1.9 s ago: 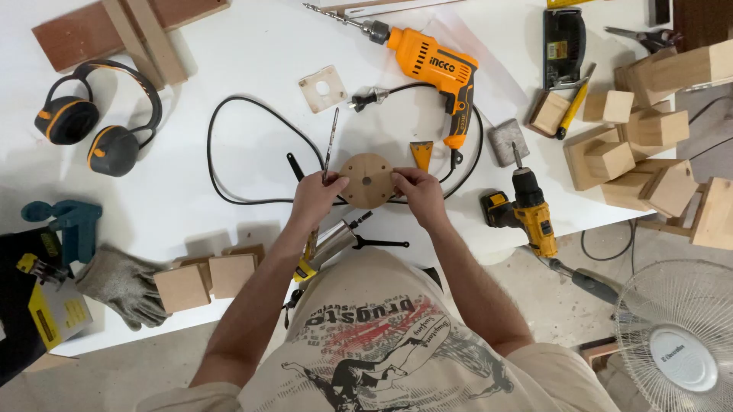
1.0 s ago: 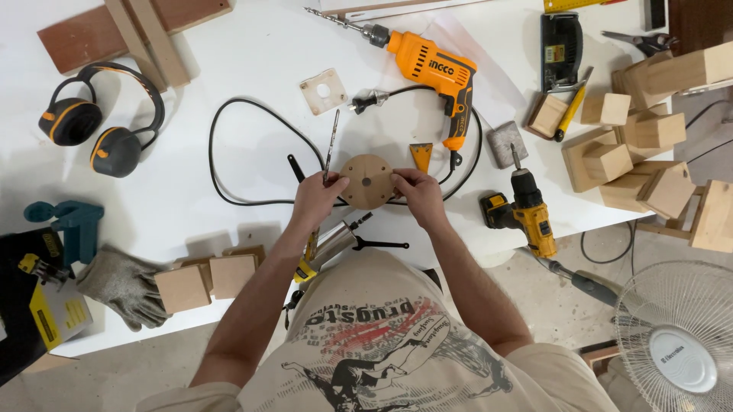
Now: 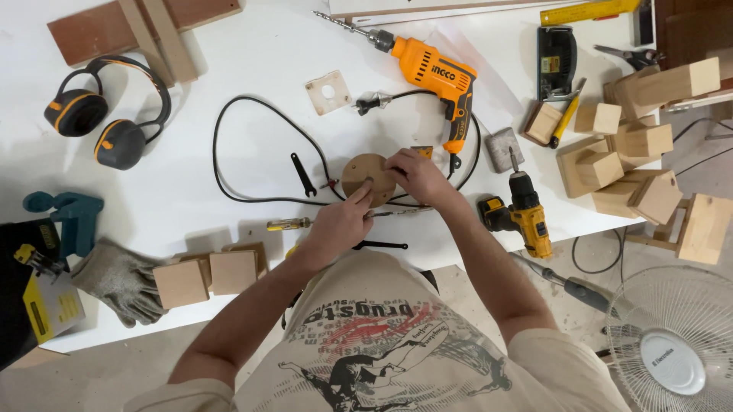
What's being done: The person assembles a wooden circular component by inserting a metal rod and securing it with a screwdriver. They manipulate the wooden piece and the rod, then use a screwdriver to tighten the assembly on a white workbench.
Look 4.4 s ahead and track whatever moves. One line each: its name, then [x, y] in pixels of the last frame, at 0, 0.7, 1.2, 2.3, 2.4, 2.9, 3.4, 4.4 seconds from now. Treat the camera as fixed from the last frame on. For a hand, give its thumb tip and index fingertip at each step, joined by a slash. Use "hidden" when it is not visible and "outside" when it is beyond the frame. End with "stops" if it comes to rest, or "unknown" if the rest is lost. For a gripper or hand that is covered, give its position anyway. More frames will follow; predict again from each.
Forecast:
long yellow-handled screwdriver: [361, 216] [361, 216] [378, 213] [462, 262] [444, 246] [423, 210] [411, 213] [407, 202]
left hand: [371, 212]/[373, 194] [366, 213]/[373, 192] [376, 209]/[380, 187] [393, 213]/[381, 188] [391, 214]/[381, 186] stops
right hand: [390, 171]/[386, 165] [386, 165]/[387, 160] [412, 179]/[407, 182] [471, 215]/[496, 209] [455, 200]/[473, 194] [434, 174]/[450, 162] [412, 172]/[445, 147] [414, 146]/[446, 151]

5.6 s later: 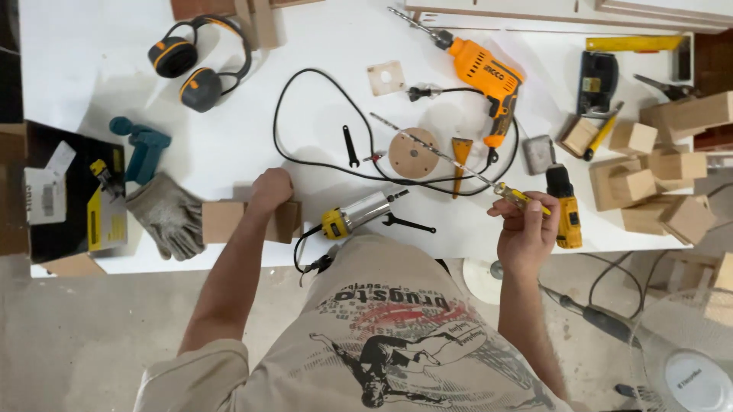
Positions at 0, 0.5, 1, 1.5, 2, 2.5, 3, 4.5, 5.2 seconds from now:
long yellow-handled screwdriver: [472, 173] [460, 200] [467, 197] [487, 188] [524, 161] [494, 108] [442, 104] [432, 103] [420, 109]
left hand: [287, 188]/[283, 189] [339, 151]/[340, 148] [350, 153]/[353, 149] [362, 149]/[366, 147] [383, 143]/[385, 137] [406, 137]/[406, 134] [400, 143]/[406, 133] [419, 182]/[424, 170] [418, 178]/[421, 171]
right hand: [538, 203]/[533, 199] [533, 225]/[529, 220] [540, 222]/[535, 219] [563, 211]/[557, 209] [606, 168]/[603, 163] [522, 103]/[540, 89] [456, 96]/[464, 81] [421, 88]/[420, 71] [407, 100]/[403, 73]

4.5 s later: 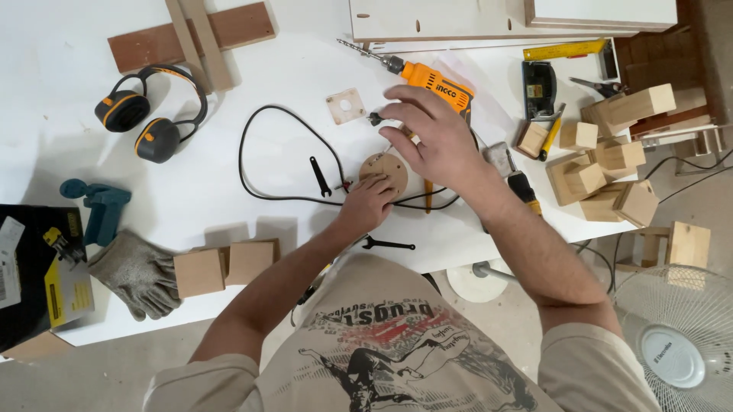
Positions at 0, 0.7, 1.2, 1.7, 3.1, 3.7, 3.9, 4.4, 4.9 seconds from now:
round wooden disc on clear router base: [384, 176] [380, 177] [380, 177] [383, 179] [383, 185] [388, 186] [390, 187] stops
long yellow-handled screwdriver: [395, 141] [385, 150] [383, 147] [392, 149] [385, 138] [410, 141] [411, 149] stops
left hand: [393, 203]/[396, 191] [391, 200]/[393, 192] [392, 200]/[394, 192] [371, 168]/[367, 150] [381, 171]/[370, 158] [389, 175]/[385, 162] [400, 178]/[391, 158] [401, 187]/[395, 165] [388, 174]/[384, 177]
right hand: [383, 128]/[380, 114] [371, 142]/[364, 120] [377, 142]/[363, 112] [375, 139]/[393, 122] [370, 159]/[382, 155] [386, 156]/[388, 157] [386, 160]/[393, 156] [380, 162]/[396, 165] [388, 162]/[405, 172]

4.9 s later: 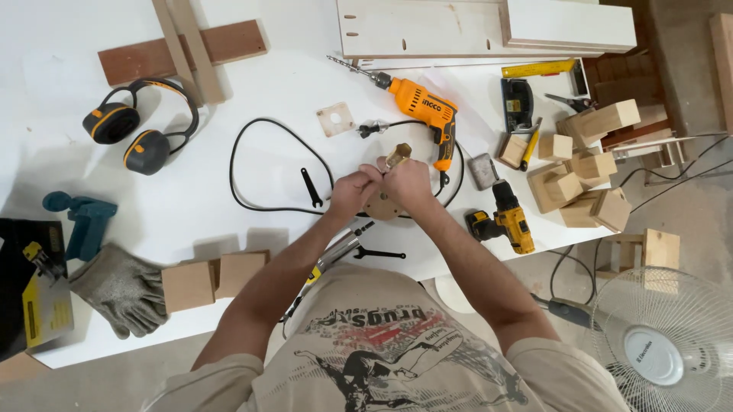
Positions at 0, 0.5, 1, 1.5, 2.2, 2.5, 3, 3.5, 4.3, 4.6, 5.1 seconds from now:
round wooden disc on clear router base: [383, 199] [383, 196] [381, 198] [377, 184] [332, 268] [336, 280] [335, 281] [329, 288] [334, 303] [319, 305] [323, 305]
long yellow-handled screwdriver: [394, 159] [388, 163] [405, 170] [466, 166] [454, 259] [459, 272] [465, 266] [465, 271] [445, 282] [445, 271] [455, 274]
left hand: [376, 184]/[372, 186] [380, 177]/[378, 177] [372, 230]/[380, 182] [370, 210]/[374, 169] [332, 318]/[313, 249] [343, 325]/[308, 268] [341, 328]/[307, 266] [332, 336]/[307, 269] [312, 348]/[309, 298] [294, 347]/[288, 329] [297, 340]/[293, 333]
right hand: [377, 171]/[392, 181] [403, 153]/[401, 156] [430, 167]/[423, 175] [515, 179]/[501, 165] [491, 267]/[490, 248] [492, 285]/[491, 268] [501, 275]/[500, 255] [507, 276]/[502, 257] [470, 279]/[461, 267] [453, 272]/[450, 263] [467, 272]/[452, 265]

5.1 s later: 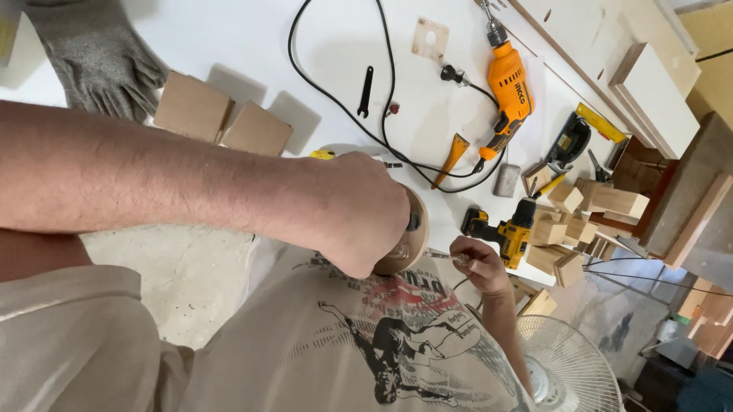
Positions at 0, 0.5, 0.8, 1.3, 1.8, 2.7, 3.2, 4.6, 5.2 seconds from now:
round wooden disc on clear router base: [409, 232] [408, 232] [409, 243] [413, 232] [444, 230] [426, 227] [433, 231] [442, 246] [429, 222]
long yellow-handled screwdriver: [451, 256] [453, 253] [455, 249] [465, 227] [478, 226] [482, 234] [477, 239] [469, 242] [477, 267]
left hand: [364, 252]/[352, 241] [366, 252]/[352, 238] [364, 250]/[402, 218] [411, 224]/[432, 217] [432, 227]/[444, 197] [412, 246]/[435, 185] [414, 244]/[435, 198] [429, 236]/[440, 210] [418, 244]/[432, 197]
right hand: [466, 261]/[451, 247] [456, 263]/[459, 248] [460, 258]/[466, 244] [469, 233]/[473, 220] [487, 230]/[482, 217] [506, 248]/[511, 229] [483, 244]/[482, 237] [459, 239]/[449, 235] [420, 250]/[431, 241]

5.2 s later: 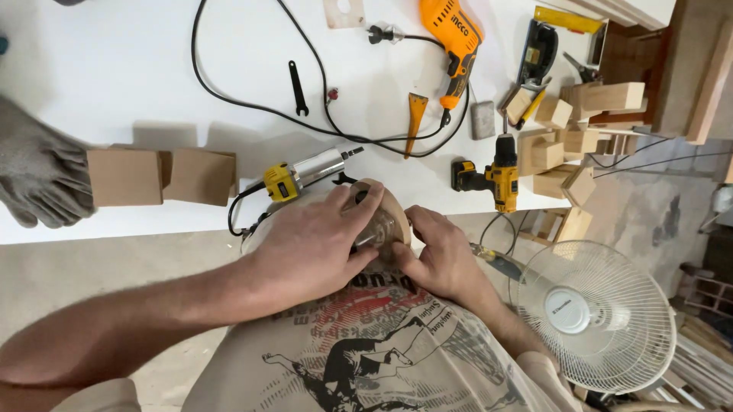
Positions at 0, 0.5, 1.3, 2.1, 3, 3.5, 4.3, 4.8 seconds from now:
round wooden disc on clear router base: [380, 222] [380, 226] [372, 210] [364, 209] [386, 215] [383, 216] [391, 223] [396, 230]
long yellow-handled screwdriver: [452, 244] [455, 241] [415, 220] [408, 214] [430, 201] [486, 262] [487, 257] [464, 244]
left hand: [374, 250]/[376, 193] [362, 252]/[386, 194] [374, 230]/[370, 175] [347, 230]/[366, 167] [357, 224]/[402, 180] [352, 227]/[404, 186] [363, 237]/[418, 196] [368, 248]/[409, 209]
right hand: [388, 247]/[401, 231] [405, 243]/[402, 237] [385, 221]/[388, 205] [385, 213]/[386, 201] [438, 193]/[424, 189] [474, 262]/[463, 250] [484, 263]/[478, 249] [465, 248]/[461, 241]

